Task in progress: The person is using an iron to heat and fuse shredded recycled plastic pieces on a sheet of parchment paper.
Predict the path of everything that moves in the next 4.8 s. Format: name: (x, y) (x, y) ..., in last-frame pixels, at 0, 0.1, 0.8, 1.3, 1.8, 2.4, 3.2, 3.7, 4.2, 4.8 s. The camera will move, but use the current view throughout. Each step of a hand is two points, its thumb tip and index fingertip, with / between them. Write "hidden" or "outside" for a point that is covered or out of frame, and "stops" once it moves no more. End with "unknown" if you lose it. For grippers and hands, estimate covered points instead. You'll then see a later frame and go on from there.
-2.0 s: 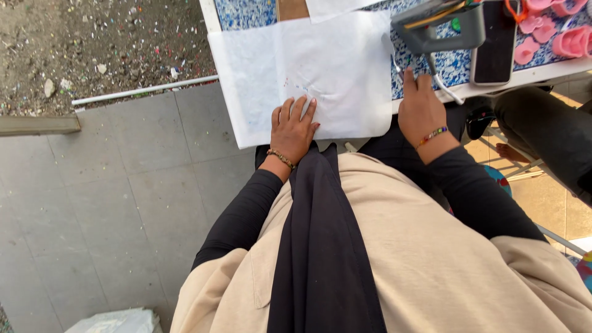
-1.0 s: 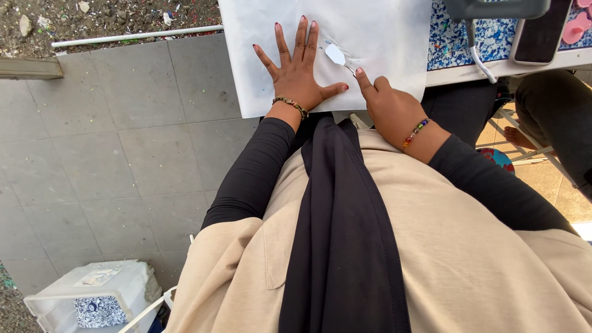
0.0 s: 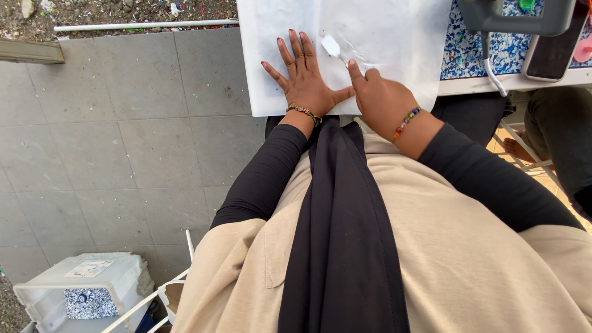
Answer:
metal palette knife with wooden handle: (346, 64) (349, 78) (371, 43) (401, 54) (392, 81) (423, 37) (464, 43) stops
left hand: (359, 90)/(300, 33) (358, 87)/(299, 32) (362, 90)/(302, 32) (296, 28)/outside (365, 99)/(340, 28) (369, 107)/(340, 33) (394, 159)/(389, 155) (474, 231)/(527, 164) (462, 217)/(508, 154) unknown
right hand: (362, 94)/(354, 60) (364, 109)/(354, 75) (377, 71)/(381, 38) (399, 77)/(395, 68) (403, 104)/(396, 82) (418, 73)/(429, 38) (377, 162)/(350, 122) (375, 166)/(363, 132) outside (462, 227)/(387, 158)

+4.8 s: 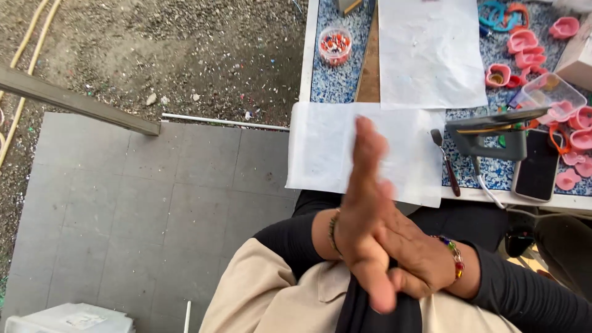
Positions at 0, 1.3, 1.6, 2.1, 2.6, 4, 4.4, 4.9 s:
clear cup of shredded plastic: (334, 46) (357, 106) (390, 168) (402, 176) (410, 176) (378, 179) (380, 169) (331, 169)
left hand: (375, 303)/(378, 176) (366, 129)/(340, 81) (390, 196)/(382, 141) (382, 191)/(370, 163) (363, 187)/(359, 165) (364, 170)/(378, 173) (360, 158)/(376, 166) (311, 165)/(324, 169)
right hand: (413, 247)/(372, 202) (416, 188)/(413, 164) (409, 179)/(415, 145) (416, 192)/(427, 161) (424, 191)/(435, 163) (381, 184)/(375, 172) (381, 159)/(380, 151) (377, 152)/(377, 146)

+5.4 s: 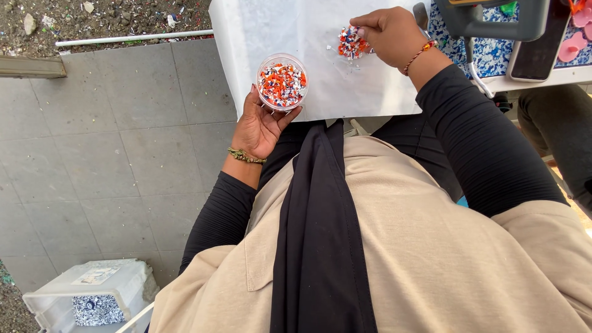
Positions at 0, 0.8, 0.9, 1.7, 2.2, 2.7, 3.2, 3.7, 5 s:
clear cup of shredded plastic: (282, 84) (302, 81) (301, 81) (334, 82) (336, 80) (308, 94) (303, 94) (302, 91) (327, 86)
left hand: (252, 88)/(272, 80) (273, 78)/(296, 78) (274, 79)/(297, 79) (312, 77)/(331, 75) (308, 73)/(329, 72) (280, 91)/(299, 90) (274, 92)/(295, 88) (272, 89)/(293, 87) (304, 84)/(322, 77)
right hand: (359, 31)/(352, 23) (377, 53)/(371, 36) (373, 54)/(367, 39) (338, 95)/(326, 85) (343, 72)/(339, 58) (356, 44)/(356, 34) (375, 20)/(363, 15) (357, 60)/(355, 33) (328, 95)/(314, 78)

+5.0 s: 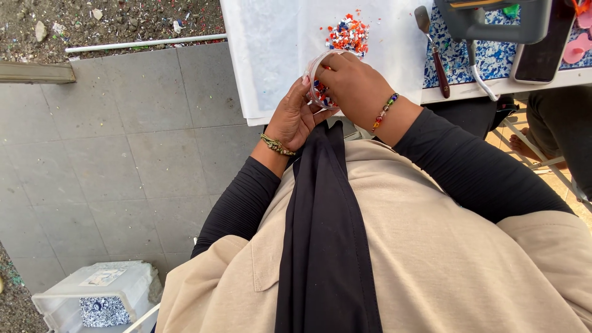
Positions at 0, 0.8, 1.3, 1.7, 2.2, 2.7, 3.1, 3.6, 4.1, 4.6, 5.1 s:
clear cup of shredded plastic: (327, 81) (302, 64) hidden hidden hidden outside (329, 48) (391, 57) (405, 61) (411, 63) (402, 69)
bunch of orange, white and blue plastic shreds: (348, 35) (341, 38) (343, 45) (338, 45) (342, 40) (343, 41) (353, 25) stops
left hand: (305, 79)/(322, 73) (278, 60)/(292, 59) outside unknown
right hand: (329, 90)/(314, 74) (351, 41)/(351, 30) (357, 45)/(350, 37) (359, 44)/(349, 38) (358, 44)/(345, 34) (361, 43)/(353, 34) (356, 52)/(352, 12) (414, 73)/(414, 36) (424, 80)/(440, 37) (431, 87)/(443, 42) (428, 86)/(431, 46)

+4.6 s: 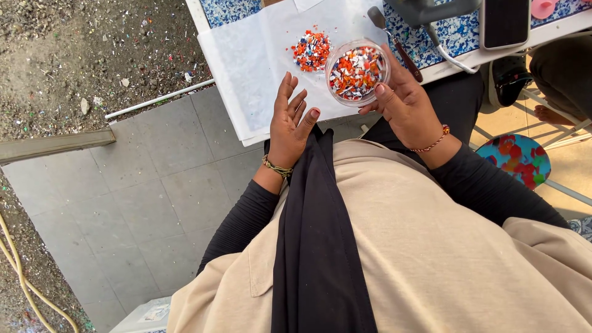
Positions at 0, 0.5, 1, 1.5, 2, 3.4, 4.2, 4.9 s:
clear cup of shredded plastic: (357, 73) (354, 79) (345, 90) (340, 92) (285, 73) hidden hidden hidden
bunch of orange, white and blue plastic shreds: (311, 51) (311, 51) (311, 51) (311, 51) (311, 51) (298, 55) stops
left hand: (318, 113)/(288, 77) (328, 108)/(313, 75) (338, 112)/(324, 80) (332, 108)/(325, 82) (274, 88)/(268, 75) (295, 92)/(289, 64) (308, 88)/(299, 54) (291, 81)/(275, 50)
right hand: (378, 89)/(382, 48) (377, 89)/(375, 54) (354, 102)/(332, 86) (340, 96)/(328, 88) (323, 57)/(313, 49) (320, 67)/(302, 60) (333, 64)/(308, 47) (344, 60)/(323, 37)

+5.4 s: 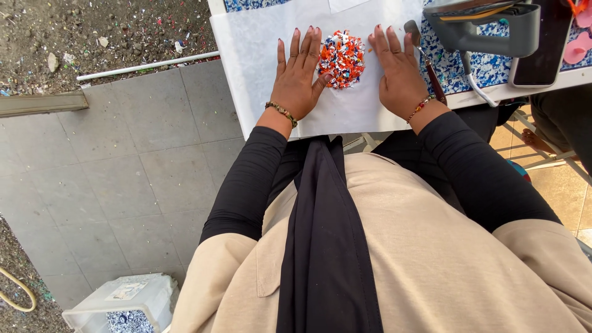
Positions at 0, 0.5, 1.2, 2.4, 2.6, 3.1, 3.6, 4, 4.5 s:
creased white parchment sheet: (316, 69) (316, 69) (316, 69) (311, 64) (291, 73) (317, 67) (344, 67) (350, 69) (351, 68)
left hand: (330, 75)/(315, 33) (335, 75)/(322, 29) (338, 114)/(311, 65) (215, 122)/(223, 123) (197, 119)/(193, 115) (311, 103)/(302, 85) (362, 112)/(367, 103) (343, 112)/(332, 80) (332, 112)/(315, 74)
right hand: (390, 73)/(379, 27) (377, 62)/(359, 15) (376, 91)/(353, 61) (378, 134)/(373, 96) (380, 132)/(372, 96) (373, 125)/(386, 85) (397, 75)/(377, 67) (394, 85)/(391, 67) (430, 82)/(445, 67)

